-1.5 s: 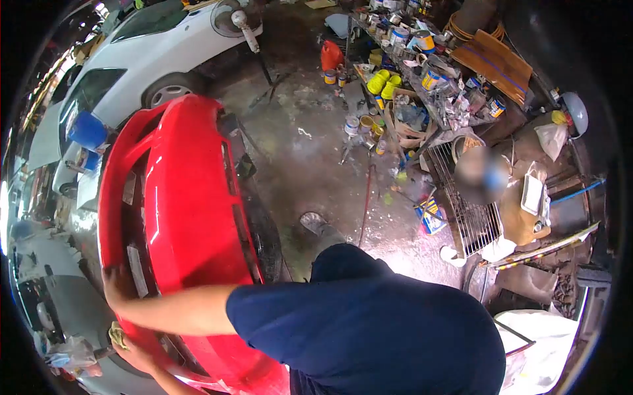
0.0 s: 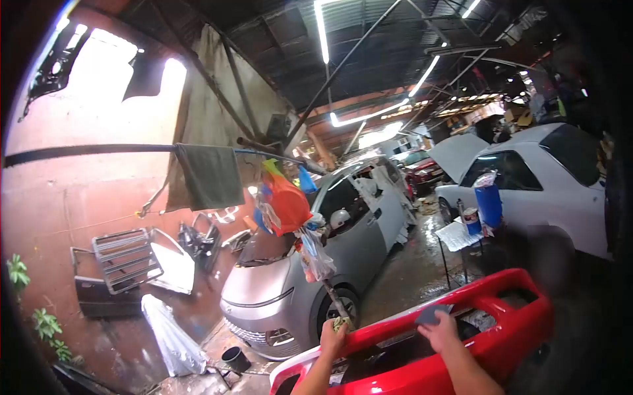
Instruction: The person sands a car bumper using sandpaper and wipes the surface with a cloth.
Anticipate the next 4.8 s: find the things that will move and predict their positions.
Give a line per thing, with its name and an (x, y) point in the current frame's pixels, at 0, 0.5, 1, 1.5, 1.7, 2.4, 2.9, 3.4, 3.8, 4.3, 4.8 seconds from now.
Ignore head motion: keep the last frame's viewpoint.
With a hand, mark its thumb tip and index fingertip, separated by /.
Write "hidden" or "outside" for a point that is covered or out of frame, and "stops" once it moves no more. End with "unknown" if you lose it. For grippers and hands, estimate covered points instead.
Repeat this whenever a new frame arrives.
green cloth: (340, 323) (388, 341) (451, 356) (503, 296) (516, 261) (423, 291) stops
dark grey sandpaper: (432, 315) (427, 340) (431, 336) (486, 303) (443, 326) hidden hidden hidden hidden hidden hidden
left hand: (345, 324)/(338, 320) (408, 347)/(412, 339) (421, 340)/(435, 337) (473, 304)/(479, 303) (438, 325)/(435, 322) (365, 326)/(362, 341) (395, 320)/(398, 317) (429, 313)/(435, 302) (442, 309)/(446, 298) (431, 316)/(435, 304) (436, 313)/(437, 311)
right hand: (438, 311)/(432, 310) (429, 336)/(431, 328) (461, 349)/(468, 324) (512, 277)/(494, 281) (518, 246)/(506, 251) (421, 289)/(425, 282) stops

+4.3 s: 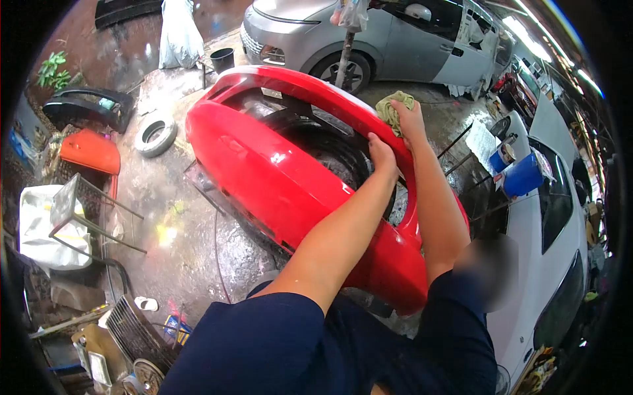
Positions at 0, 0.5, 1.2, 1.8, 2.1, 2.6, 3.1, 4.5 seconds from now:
green cloth: (394, 110) (393, 109) (368, 117) (336, 120) (310, 124) (314, 131) (314, 132) (319, 136)
dark grey sandpaper: hidden hidden hidden (415, 150) (388, 144) (373, 138) (360, 133) hidden
left hand: (367, 131)/(386, 130) (378, 138)/(385, 142) (381, 116)/(369, 101) (315, 123)/(328, 93) (287, 126)/(294, 105) (291, 126)/(296, 112) (290, 129)/(296, 114) (290, 130)/(289, 127)
right hand: (394, 100)/(399, 98) (394, 101)/(399, 98) (409, 113)/(393, 112) (415, 151)/(416, 150) (393, 151)/(391, 143) (394, 161)/(392, 120) (368, 140)/(367, 100) (328, 104)/(309, 82)

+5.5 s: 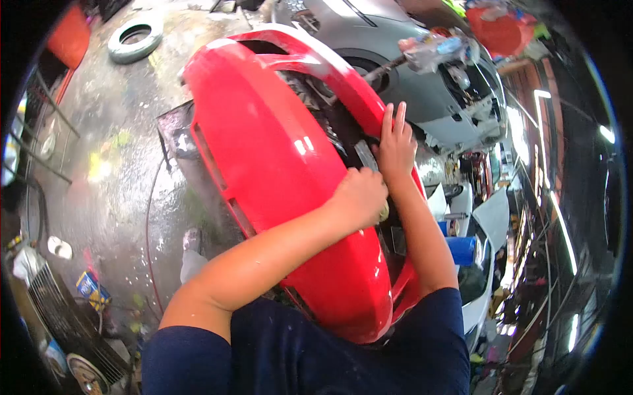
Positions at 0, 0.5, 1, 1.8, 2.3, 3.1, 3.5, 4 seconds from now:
green cloth: (383, 209) (385, 194) (382, 273) stops
dark grey sandpaper: hidden hidden (445, 230) (445, 234) (444, 237) (459, 260) (444, 269) (429, 283)
left hand: (374, 203)/(372, 195) (392, 204)/(392, 189) (386, 306)/(411, 278) (413, 228)/(441, 231) (417, 236)/(441, 240) (438, 272)/(467, 252) (451, 267)/(442, 266) (430, 291)/(427, 278)
right hand: (379, 147)/(392, 107) (419, 265)/(438, 253) (455, 230)/(452, 226) (453, 238)/(448, 232) (449, 239)/(449, 236) (468, 259)/(465, 250) (453, 273)/(445, 266) (441, 272)/(431, 268)

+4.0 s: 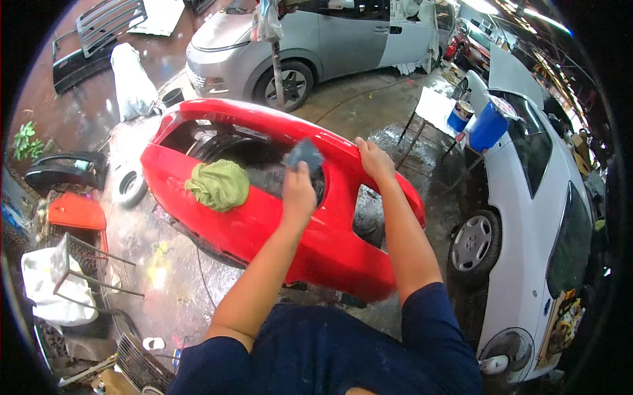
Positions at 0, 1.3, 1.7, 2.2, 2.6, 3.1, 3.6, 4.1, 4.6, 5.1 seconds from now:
dark grey sandpaper: (304, 157) hidden hidden hidden hidden hidden hidden hidden hidden (323, 161)
left hand: (304, 162)/(304, 155) (313, 127)/(311, 133) (305, 124)/(310, 135) (317, 120)/(302, 145) (303, 125)/(298, 131) (277, 116)/(281, 119) (278, 116)/(278, 122) (305, 128)/(290, 134) (294, 127)/(302, 132) (339, 169)/(323, 158)

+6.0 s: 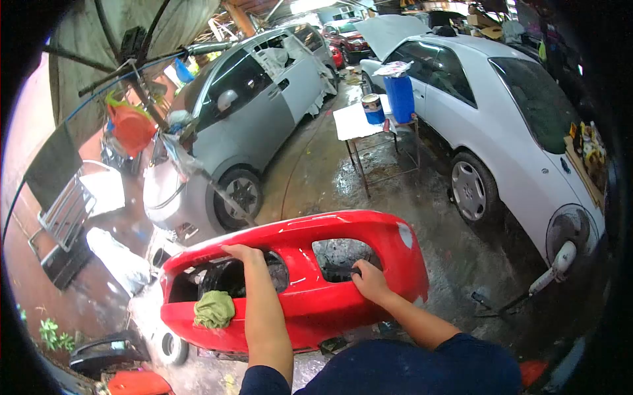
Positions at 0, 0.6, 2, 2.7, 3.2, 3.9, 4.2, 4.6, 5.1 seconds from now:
green cloth: (214, 309) (214, 309) (214, 309) (214, 309) (214, 307) (184, 310) stops
dark grey sandpaper: (354, 273) (339, 270) (341, 270) (358, 246) hidden hidden hidden hidden hidden
left hand: (221, 246)/(230, 232) (269, 240)/(283, 238) (288, 253)/(284, 265) (264, 282)/(260, 274) (216, 312)/(205, 296) (172, 307)/(168, 298) stops
right hand: (353, 273)/(356, 268) (351, 273)/(353, 266) (352, 274)/(354, 266) (358, 249)/(355, 237) (227, 261)/(218, 245) (210, 261)/(185, 253) (192, 263)/(170, 261) (194, 265)/(169, 263) (183, 266)/(167, 267)

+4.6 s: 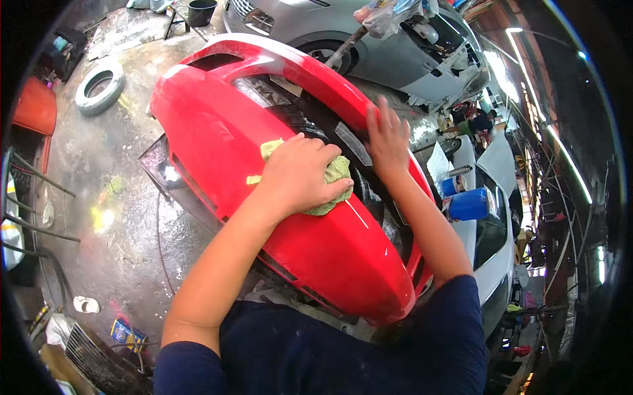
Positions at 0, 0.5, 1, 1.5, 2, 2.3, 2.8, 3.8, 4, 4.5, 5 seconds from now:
green cloth: (321, 180) (321, 177) (319, 177) (316, 176) (320, 177) (321, 176) (311, 96) (446, 225) (459, 218) (449, 209) (450, 209)
dark grey sandpaper: hidden hidden hidden hidden hidden hidden (449, 189) (472, 238) (476, 227) (461, 219) (460, 220)
left hand: (345, 182)/(334, 153) (341, 180)/(330, 154) (341, 183)/(328, 158) (340, 180)/(326, 157) (340, 183)/(328, 156) (349, 195)/(351, 149) (302, 71)/(307, 68) (468, 221)/(466, 216) (476, 251)/(469, 231) (420, 220)/(450, 218) (424, 225)/(448, 223)
right hand: (372, 143)/(372, 105) (368, 128)/(360, 99) (367, 137)/(358, 98) (369, 137)/(361, 104) (352, 115)/(342, 86) (406, 187)/(418, 164) (445, 187)/(439, 185) (478, 235)/(470, 223) (476, 226)/(474, 219) (459, 223)/(459, 218) (458, 221)/(458, 220)

